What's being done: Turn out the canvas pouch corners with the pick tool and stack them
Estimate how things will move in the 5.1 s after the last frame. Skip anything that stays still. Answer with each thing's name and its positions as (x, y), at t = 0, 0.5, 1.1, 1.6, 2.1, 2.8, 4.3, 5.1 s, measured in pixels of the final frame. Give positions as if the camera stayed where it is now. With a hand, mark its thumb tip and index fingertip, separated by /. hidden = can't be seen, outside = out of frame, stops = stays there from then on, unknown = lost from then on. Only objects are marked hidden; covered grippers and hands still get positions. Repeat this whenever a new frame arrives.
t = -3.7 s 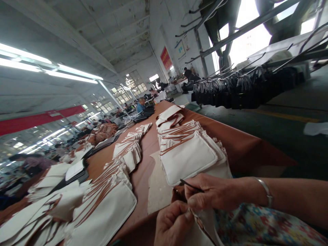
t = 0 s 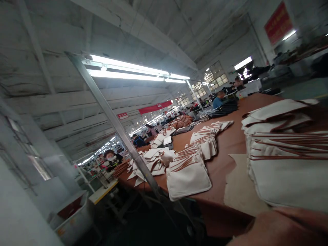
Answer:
cream canvas pouch with brown trim: hidden (280, 233) outside outside outside outside outside outside

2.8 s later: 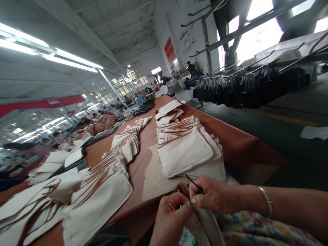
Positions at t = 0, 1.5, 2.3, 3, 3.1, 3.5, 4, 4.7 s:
dark metal pick tool: (195, 184) (197, 182) (200, 182) (197, 181) (198, 181) (201, 187) (200, 186) (198, 185)
cream canvas pouch with brown trim: (202, 222) (204, 223) (201, 224) (202, 224) (202, 224) (203, 229) (197, 229) (199, 223)
right hand: (197, 205)/(199, 206) (198, 205)/(198, 204) (199, 205)/(197, 206) (196, 205)/(194, 205) (197, 205)/(194, 206) (197, 207)/(194, 211) (207, 215)/(199, 219) (199, 212)/(206, 215)

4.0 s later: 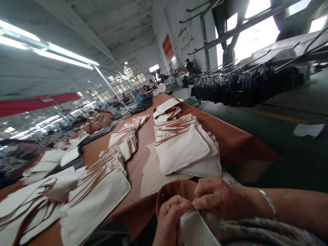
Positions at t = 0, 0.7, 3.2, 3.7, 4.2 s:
cream canvas pouch with brown trim: (194, 223) (195, 217) (151, 141) (168, 109) (168, 109)
right hand: (202, 209)/(195, 213) (195, 206)/(201, 208) (151, 131)/(155, 131) (188, 125)/(192, 126) (194, 134)/(195, 132)

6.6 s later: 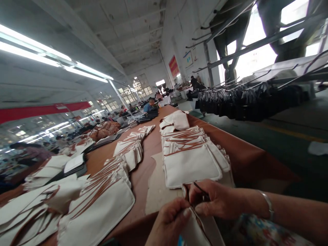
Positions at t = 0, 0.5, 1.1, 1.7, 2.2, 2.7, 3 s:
dark metal pick tool: (201, 189) (205, 200) (215, 224) (201, 178) (202, 181) (215, 184) (223, 186)
cream canvas pouch with brown trim: (199, 227) (206, 232) (208, 233) (211, 226) (213, 229) (213, 235) (216, 234)
left hand: (192, 211)/(192, 219) (203, 213)/(199, 217) (207, 212)/(201, 217) (209, 209)/(205, 219) (203, 211)/(204, 221) (208, 207)/(204, 222) (213, 213)/(208, 228)
right hand: (200, 214)/(193, 207) (202, 205)/(198, 205) (210, 217)/(206, 216) (206, 204)/(206, 203) (213, 213)/(208, 209) (222, 221)/(223, 222) (217, 201)/(212, 208)

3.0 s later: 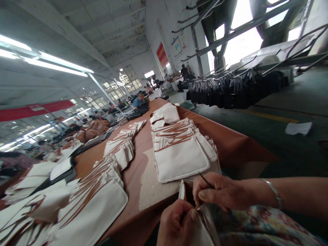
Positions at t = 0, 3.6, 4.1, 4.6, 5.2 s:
dark metal pick tool: (207, 181) (192, 181) (187, 189) (186, 182) (187, 179)
cream canvas pouch with brown trim: (202, 226) (182, 199) (198, 224) (198, 227) (199, 227)
right hand: (200, 198)/(197, 204) (193, 203)/(189, 196) (193, 204)/(189, 203) (187, 215)/(186, 210) (190, 212)/(184, 209)

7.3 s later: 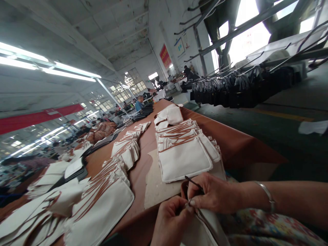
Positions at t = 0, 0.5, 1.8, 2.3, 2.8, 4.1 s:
dark metal pick tool: (194, 183) hidden hidden hidden (194, 192) (194, 188)
cream canvas pouch with brown trim: (203, 226) (205, 231) (196, 231) (197, 235) (201, 229) (204, 232)
left hand: (195, 205)/(192, 214) (197, 211)/(190, 218) (185, 215)/(189, 222) (191, 213)/(185, 224) (192, 216)/(186, 228) (190, 225)/(187, 230)
right hand: (195, 207)/(193, 210) (204, 214)/(200, 216) (196, 213)/(194, 220) (200, 218)/(201, 219) (194, 217)/(196, 218) (203, 211)/(197, 215)

